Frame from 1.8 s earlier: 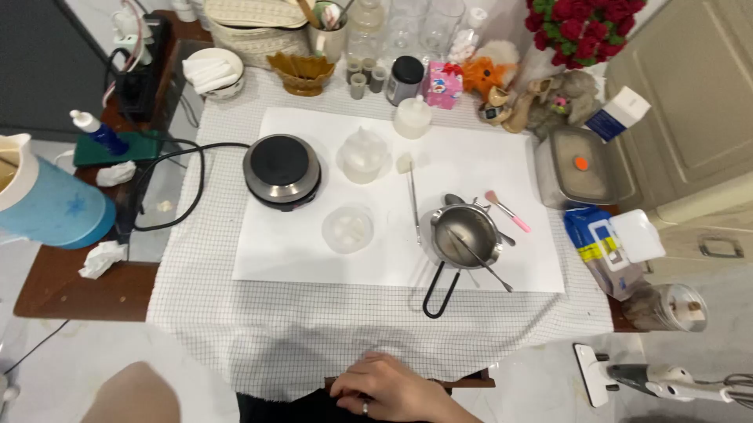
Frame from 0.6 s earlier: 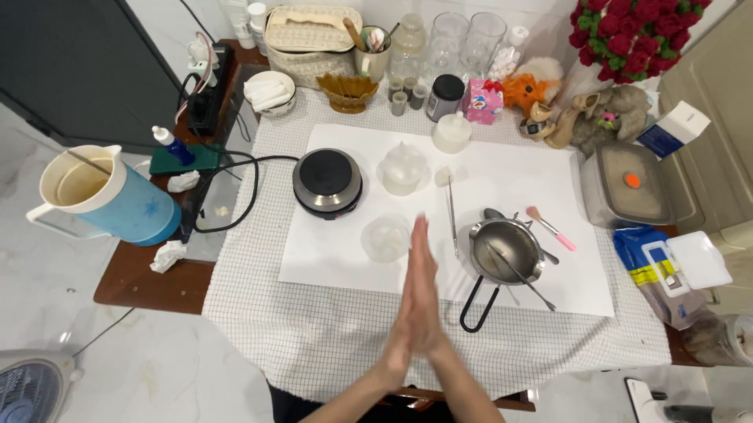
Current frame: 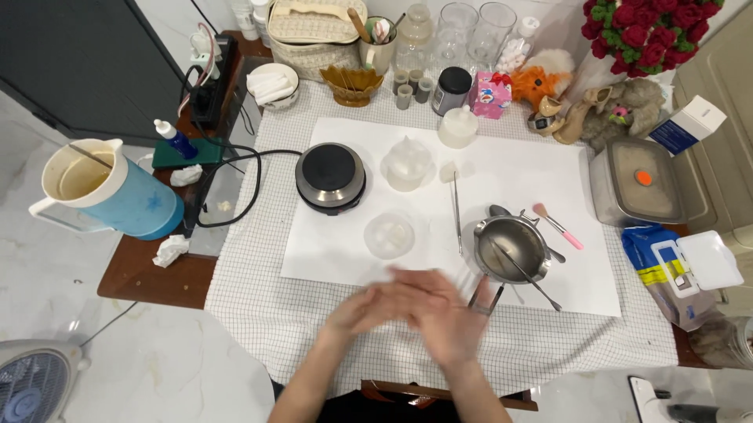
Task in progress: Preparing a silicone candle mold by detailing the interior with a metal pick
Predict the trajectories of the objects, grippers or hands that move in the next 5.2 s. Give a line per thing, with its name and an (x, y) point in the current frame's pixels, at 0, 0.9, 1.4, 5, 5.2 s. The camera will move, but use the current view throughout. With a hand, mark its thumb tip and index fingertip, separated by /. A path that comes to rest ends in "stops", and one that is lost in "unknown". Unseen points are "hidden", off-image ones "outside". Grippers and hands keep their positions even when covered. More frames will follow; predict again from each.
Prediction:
round translucent silicone mold: (389, 235) (333, 241) (300, 238) stops
left hand: (378, 281)/(426, 285) (349, 255)/(311, 217) (327, 281)/(307, 245) (425, 241)/(429, 235) (429, 198)/(427, 178)
right hand: (487, 275)/(426, 267) (401, 156)/(410, 144) (406, 154)/(416, 134) (566, 336)/(566, 332) (564, 293)/(561, 293)

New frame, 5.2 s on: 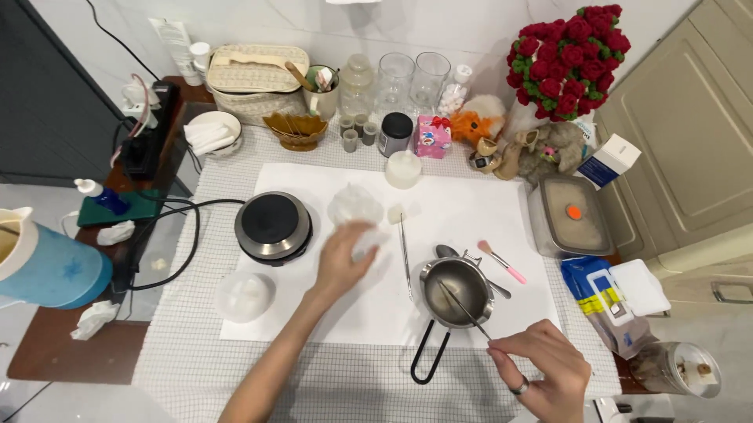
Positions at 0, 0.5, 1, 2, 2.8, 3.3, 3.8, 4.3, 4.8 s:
ribbed silicone mold with white wax cast: (354, 207) (354, 204) (354, 201) (283, 184) (332, 246) (354, 274) stops
steel melting pot with black handle: (456, 293) (456, 293) (460, 301) (423, 259) (481, 251) (419, 260) (370, 251) (267, 210) (261, 204)
thin metal stirring spatula: (466, 313) (466, 313) (466, 313) (450, 268) (513, 275) (453, 278) (404, 247) (297, 219) (287, 214)
left hand: (374, 247)/(372, 228) (374, 223)/(356, 181) (370, 213)/(355, 177) (238, 177)/(277, 146) (384, 297)/(381, 254) (385, 244)/(415, 244) (315, 251)/(327, 256) (264, 307)/(265, 292) (241, 315)/(240, 306)
right hand: (493, 351)/(492, 349) (382, 359)/(384, 357) (437, 366)/(436, 354) (462, 348)/(439, 329) (548, 365)/(508, 335) (477, 357)/(448, 339) (431, 346)/(401, 321) (275, 291)/(261, 266) (237, 282)/(236, 255)

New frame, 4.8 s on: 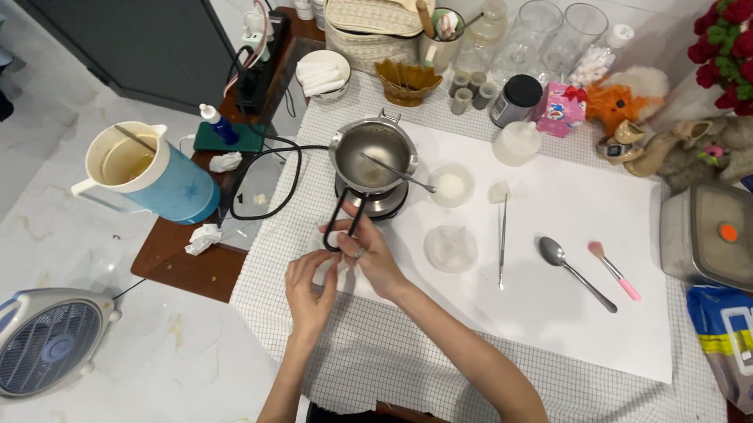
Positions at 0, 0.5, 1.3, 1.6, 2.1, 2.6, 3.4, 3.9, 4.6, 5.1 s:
ribbed silicone mold with white wax cast: (451, 249) (447, 256) (566, 191) (559, 185) (573, 181) (570, 176) (548, 189) (563, 194) (579, 216) (572, 202)
left hand: (334, 264)/(335, 255) (401, 295)/(405, 287) (567, 247)/(541, 146) (574, 231)/(556, 140) (542, 190)/(539, 138) (545, 192)/(536, 131) (556, 199)/(551, 148) (554, 201)/(560, 148) (560, 224)/(547, 157) (545, 218)/(522, 217)
right hand: (341, 233)/(340, 204) (441, 268)/(438, 231) (595, 203)/(574, 198) (566, 236)/(565, 192) (633, 184)/(587, 181) (638, 150)/(589, 153) (600, 184)/(559, 181) (619, 183)/(574, 184) (649, 201)/(609, 199) (630, 216)/(602, 204)

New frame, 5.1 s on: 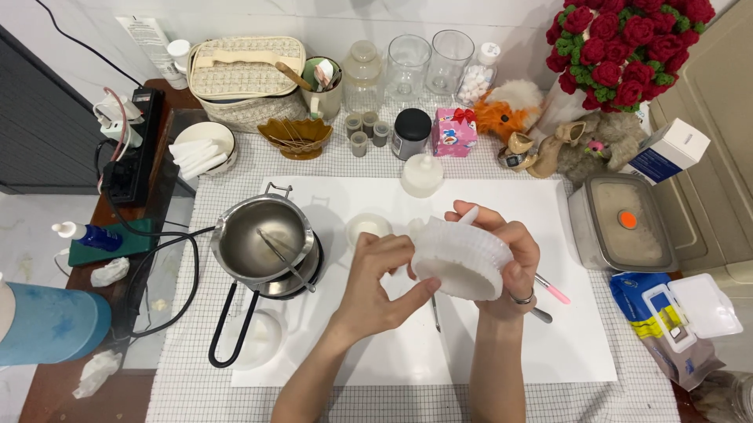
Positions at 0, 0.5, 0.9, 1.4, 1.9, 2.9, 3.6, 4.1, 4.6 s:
ribbed silicone mold with white wax cast: (461, 258) (456, 260) (454, 261) (465, 251) (460, 235) (502, 246) (516, 244) (516, 242) (468, 244)
left hand: (439, 283)/(416, 286) (432, 274)/(424, 287) (426, 272)/(416, 287) (409, 261)/(413, 250) (400, 249)/(395, 239) (366, 317)/(376, 327) (398, 306)/(388, 280) (404, 299)/(379, 281) (417, 283)/(420, 261)
right hand: (515, 265)/(492, 250) (503, 274)/(485, 254) (494, 283)/(481, 260) (524, 253)/(494, 243) (528, 220)/(481, 215) (579, 243)/(543, 215) (585, 250)/(557, 222) (584, 249)/(553, 221) (483, 280)/(486, 260)

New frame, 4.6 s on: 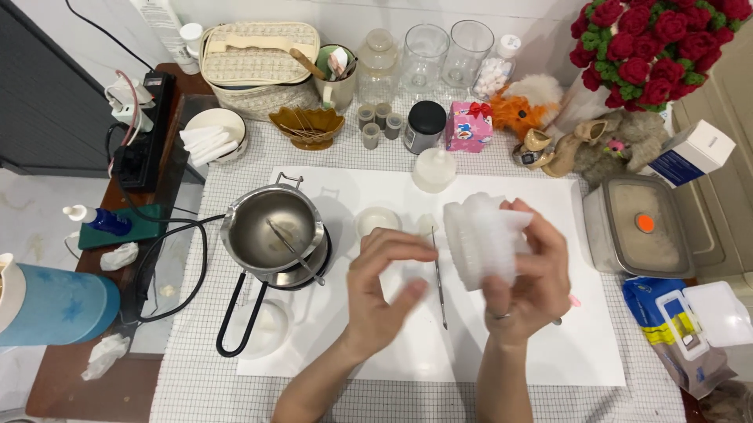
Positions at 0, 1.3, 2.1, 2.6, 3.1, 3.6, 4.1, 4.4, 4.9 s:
ribbed silicone mold with white wax cast: (481, 241) (438, 264) (440, 306) (450, 334) (441, 329) (448, 350) (441, 351) (399, 310) (419, 236)
left hand: (427, 279)/(431, 256) (461, 300)/(433, 231) (424, 316)/(444, 254) (431, 341)/(445, 289) (416, 327)/(435, 293) (424, 338)/(447, 316) (415, 301)/(416, 308) (397, 256)/(404, 258) (430, 223)/(434, 208)
right hand: (496, 278)/(499, 258) (485, 278)/(475, 277) (455, 311)/(445, 296) (475, 333)/(456, 314) (462, 367)/(482, 298) (490, 327)/(463, 331) (484, 332)/(470, 313) (449, 289)/(449, 291) (456, 204)/(451, 208)

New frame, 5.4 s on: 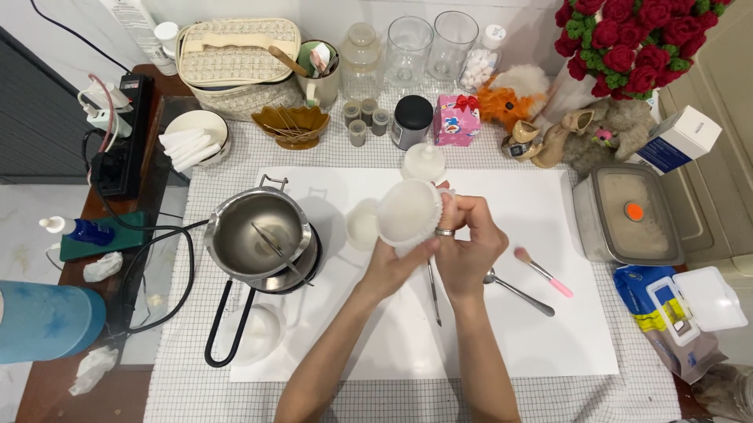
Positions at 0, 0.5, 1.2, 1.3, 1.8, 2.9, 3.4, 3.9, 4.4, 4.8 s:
ribbed silicone mold with white wax cast: (411, 215) (381, 245) (378, 273) (379, 273) (346, 266) (352, 280) (366, 294) (348, 294) (336, 304) (321, 293)
left hand: (446, 244)/(443, 194) (396, 284)/(417, 174) (371, 321)/(415, 219) (363, 314)/(418, 236) (332, 277)/(378, 226) (356, 292)/(367, 243) (380, 304)/(410, 275) (355, 300)/(354, 294) (341, 309)/(342, 294) (352, 280)/(345, 276)
right hand: (446, 195)/(444, 207) (405, 241)/(418, 253) (412, 285)/(428, 268) (417, 305)/(422, 262) (373, 332)/(400, 289) (362, 327)/(406, 340) (418, 294)/(418, 278) (420, 297)/(397, 303) (410, 316)/(394, 317) (385, 315)/(377, 293)

